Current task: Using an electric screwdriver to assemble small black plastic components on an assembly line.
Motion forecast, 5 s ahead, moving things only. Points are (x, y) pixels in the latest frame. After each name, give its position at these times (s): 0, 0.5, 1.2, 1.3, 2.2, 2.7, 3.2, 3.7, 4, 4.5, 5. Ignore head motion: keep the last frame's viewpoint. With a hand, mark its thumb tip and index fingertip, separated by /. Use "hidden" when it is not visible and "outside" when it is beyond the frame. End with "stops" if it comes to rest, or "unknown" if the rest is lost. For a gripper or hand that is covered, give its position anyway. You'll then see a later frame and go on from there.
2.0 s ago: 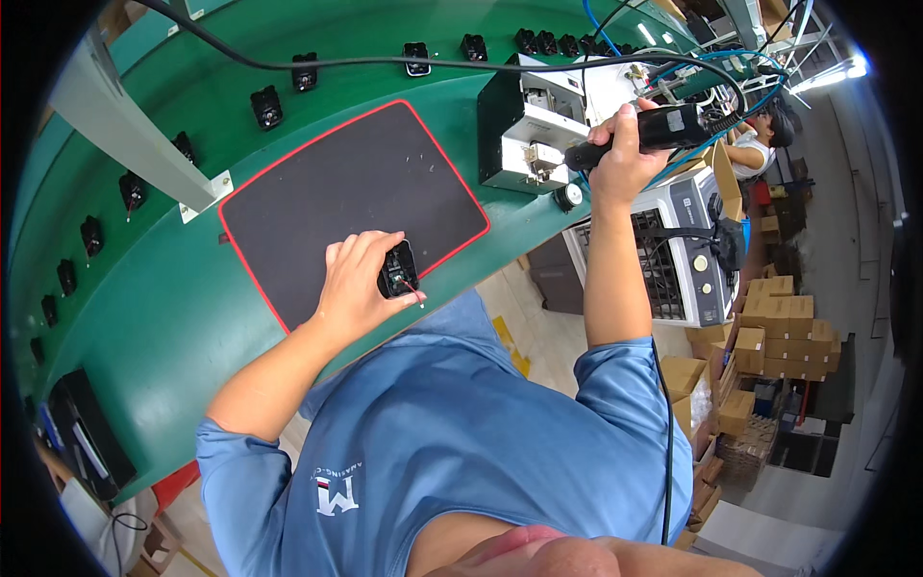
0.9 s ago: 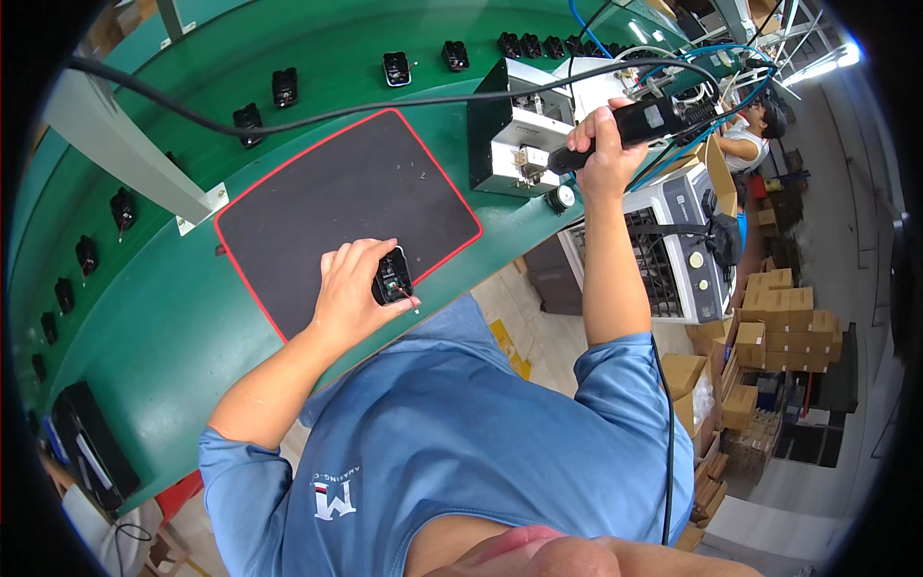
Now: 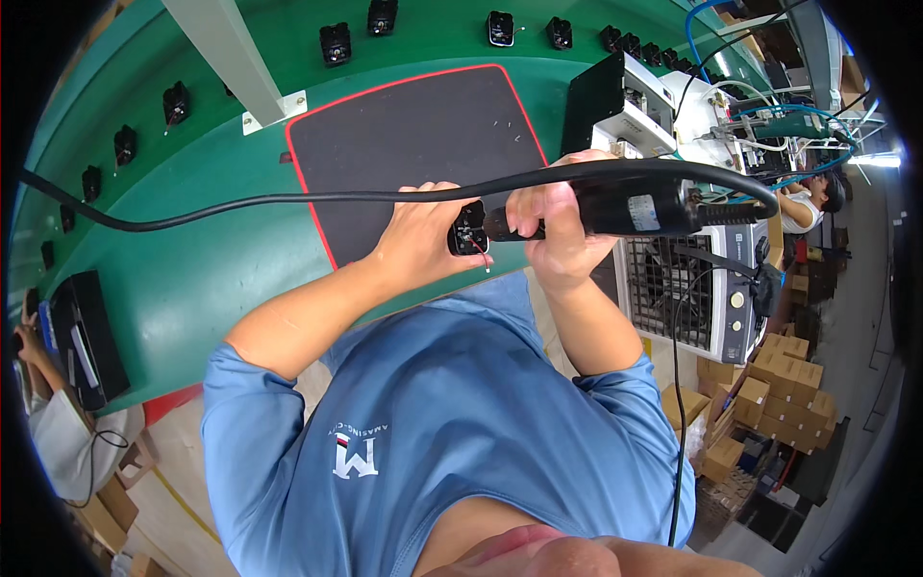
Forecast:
black electric screwdriver: (598, 206) (580, 207) (702, 202) (687, 207) (706, 215) (711, 159) (707, 157) (705, 144) (708, 138) (681, 207) (615, 216)
small black plastic component: (467, 229) (466, 230) (486, 195) (466, 94) (282, 80) (220, 87) stops
small black plastic component: (335, 43) (335, 43) (335, 43) (335, 43) hidden hidden (470, 182) (486, 228) stops
left hand: (482, 266)/(478, 198) (481, 270)/(476, 197) (466, 203)/(485, 141) (431, 105)/(462, 62) (281, 96)/(298, 23) (318, 71)/(313, 14) (457, 216)/(463, 145) (468, 261)/(481, 193) (472, 256)/(480, 189) (474, 257)/(483, 189) (479, 258)/(485, 193)
right hand: (553, 184)/(572, 154) (519, 194)/(551, 163) (687, 177)/(698, 154) (670, 187)/(682, 166) (698, 191)/(706, 179) (690, 131)/(706, 124) (685, 130)/(699, 122) (682, 119)/(694, 114) (687, 115)/(700, 111) (656, 179)/(679, 149) (563, 197)/(585, 171)

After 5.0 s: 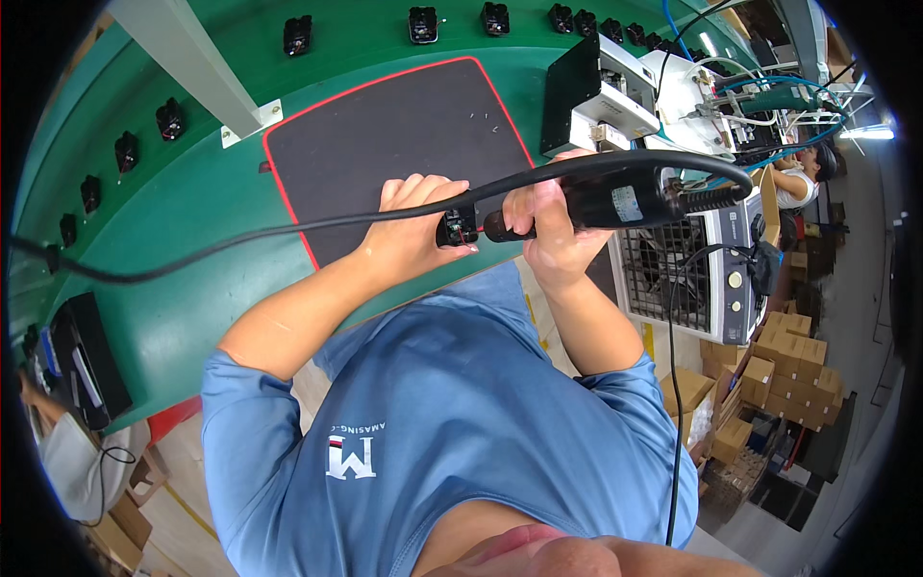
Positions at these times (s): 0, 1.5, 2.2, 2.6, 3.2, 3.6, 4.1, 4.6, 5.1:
black electric screwdriver: (594, 201) (707, 138) (697, 120) (667, 175) (568, 190) (571, 189) (562, 185) (685, 190) (644, 213)
small black plastic component: (457, 222) (466, 218) (464, 218) (463, 217) (457, 220) (458, 218) (454, 218) (321, 248) hidden
right hand: (538, 184)/(560, 156) (687, 108)/(700, 102) (678, 97)/(687, 89) (638, 149)/(655, 122) (499, 174)/(531, 145) (502, 176)/(541, 145) (484, 179)/(505, 158) (663, 170)/(676, 137) (616, 200)/(629, 179)

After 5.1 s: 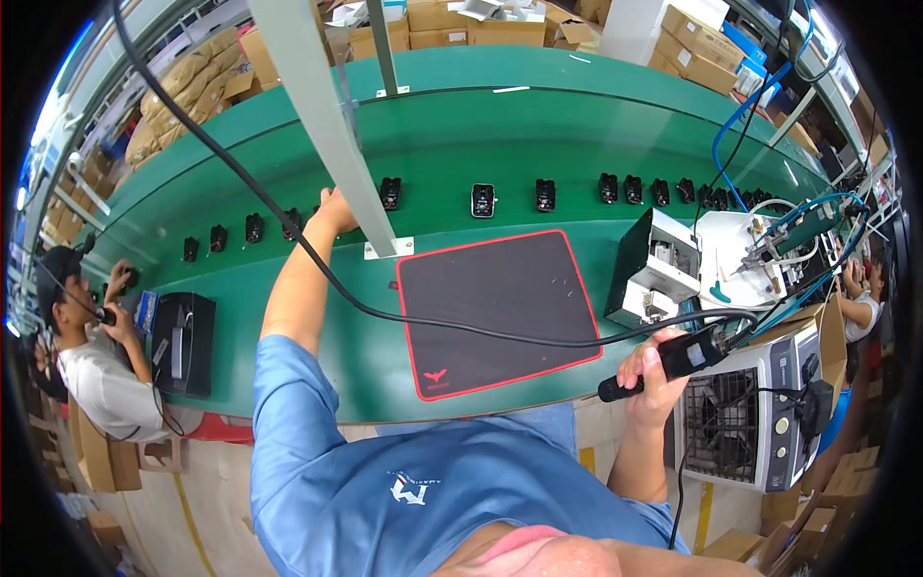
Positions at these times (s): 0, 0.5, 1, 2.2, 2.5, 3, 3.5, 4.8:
black electric screwdriver: (669, 362) (709, 336) (731, 283) (620, 340) (615, 340) (615, 348) (733, 290) (727, 269)
small black plastic component: (389, 193) (377, 189) (401, 325) (533, 357) stops
left hand: (362, 219)/(370, 188) (373, 206)/(365, 166) (384, 350)/(373, 289) (536, 390)/(543, 334) stops
right hand: (647, 352)/(660, 334) (692, 319)/(703, 308) (712, 262)/(724, 253) (582, 329)/(603, 304) (567, 331)/(592, 308) (567, 335)/(592, 323) (718, 264)/(731, 251) (708, 252)/(715, 239)

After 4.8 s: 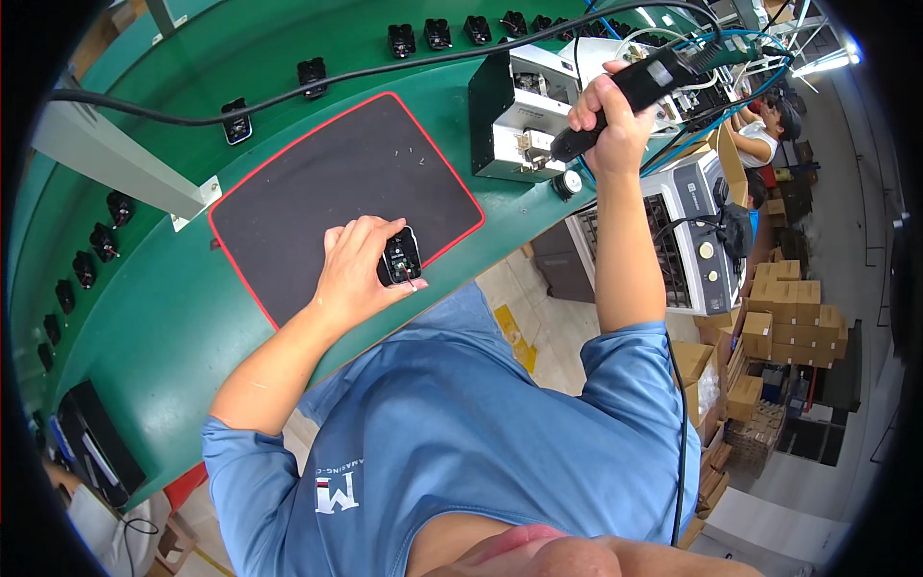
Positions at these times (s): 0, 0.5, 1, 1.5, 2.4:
black electric screwdriver: (623, 98) (625, 103) (589, 173) (484, 207) (623, 184)
small black plastic component: (399, 255) (399, 255) (403, 255) (406, 259) (291, 283)
left hand: (416, 289)/(403, 223) (416, 287)/(402, 223) (417, 289)/(405, 223) (422, 288)/(409, 226) (304, 302)/(296, 235)
right hand: (595, 80)/(600, 66) (604, 88)/(611, 71) (546, 157)/(563, 121) (416, 210)/(438, 173) (613, 166)/(618, 136)

